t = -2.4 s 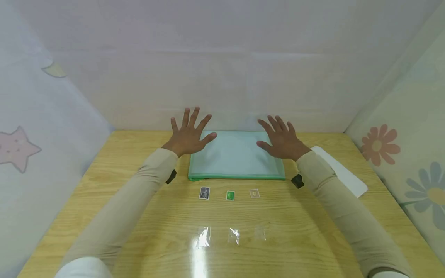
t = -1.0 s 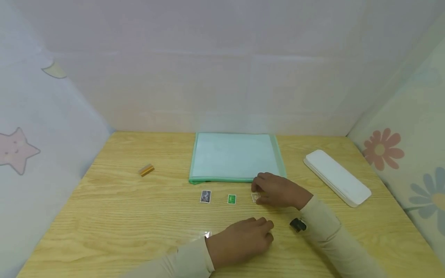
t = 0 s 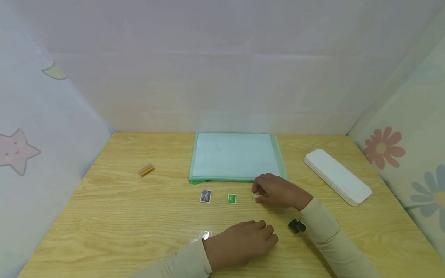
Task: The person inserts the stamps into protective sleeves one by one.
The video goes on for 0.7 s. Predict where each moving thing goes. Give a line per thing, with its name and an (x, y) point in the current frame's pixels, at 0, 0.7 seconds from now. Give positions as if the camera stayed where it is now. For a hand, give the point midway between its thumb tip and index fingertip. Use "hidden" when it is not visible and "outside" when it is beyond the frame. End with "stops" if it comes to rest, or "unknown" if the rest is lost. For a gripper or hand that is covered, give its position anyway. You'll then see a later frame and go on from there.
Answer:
left hand: (259, 242) (249, 191)

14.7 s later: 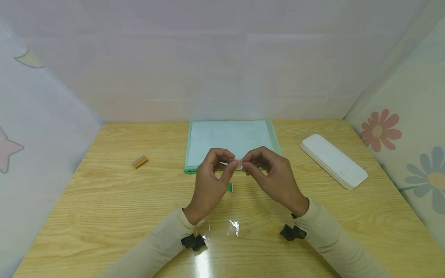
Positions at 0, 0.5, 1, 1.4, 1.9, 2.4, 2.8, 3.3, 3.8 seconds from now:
pale orange stamp: hidden (238, 165) (240, 162) (242, 167) (255, 177) (254, 181) hidden hidden hidden
green stamp: (229, 188) (229, 188) (229, 188) (229, 188) (229, 188) (229, 188) (229, 188) (240, 188) (243, 187)
clear plastic sleeve: hidden (237, 165) (239, 162) (242, 167) (254, 178) (254, 182) hidden hidden hidden

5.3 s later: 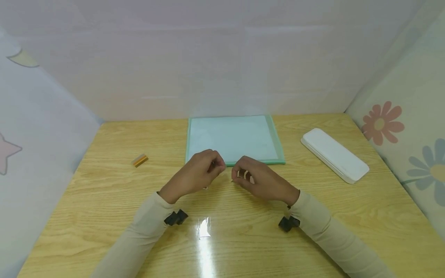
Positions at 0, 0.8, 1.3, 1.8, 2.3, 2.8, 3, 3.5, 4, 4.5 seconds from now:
green stamp: (233, 180) (236, 169) (237, 163) (235, 164) (235, 166) (234, 168) (233, 168) (233, 163) (236, 160) (235, 158)
clear plastic sleeve: hidden (229, 166) (233, 165) (233, 165) (233, 166) (233, 168) (232, 168) (233, 164) (235, 160) (235, 158)
left hand: (218, 169) (223, 166) (227, 169) (227, 170) (227, 170) (229, 172) (229, 172) (229, 167) (228, 164) (226, 162)
right hand: (228, 180) (233, 168) (236, 162) (235, 165) (234, 167) (231, 169) (232, 168) (234, 165) (236, 161) (234, 160)

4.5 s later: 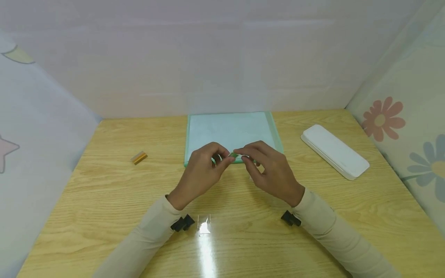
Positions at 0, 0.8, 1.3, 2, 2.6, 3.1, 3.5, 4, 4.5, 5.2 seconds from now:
green stamp: (234, 155) (236, 162) (237, 175) (237, 177) (236, 176) (236, 176) (236, 176) (236, 176) hidden hidden
clear plastic sleeve: (234, 155) (236, 162) (237, 176) (237, 177) (236, 177) (236, 177) (236, 177) (236, 177) hidden hidden
clear plastic sleeve: (204, 224) (204, 224) (204, 224) (204, 224) (200, 231) (201, 215) (205, 207) (203, 187) (202, 168) (190, 143)
left hand: (225, 159) (228, 168) (207, 192) (202, 218) (198, 215) (197, 201) (201, 194) (200, 200) (196, 171) (184, 143)
right hand: (234, 157) (235, 161) (234, 169) (232, 168) (231, 169) (231, 170) (231, 171) (230, 173) (218, 173) (198, 181)

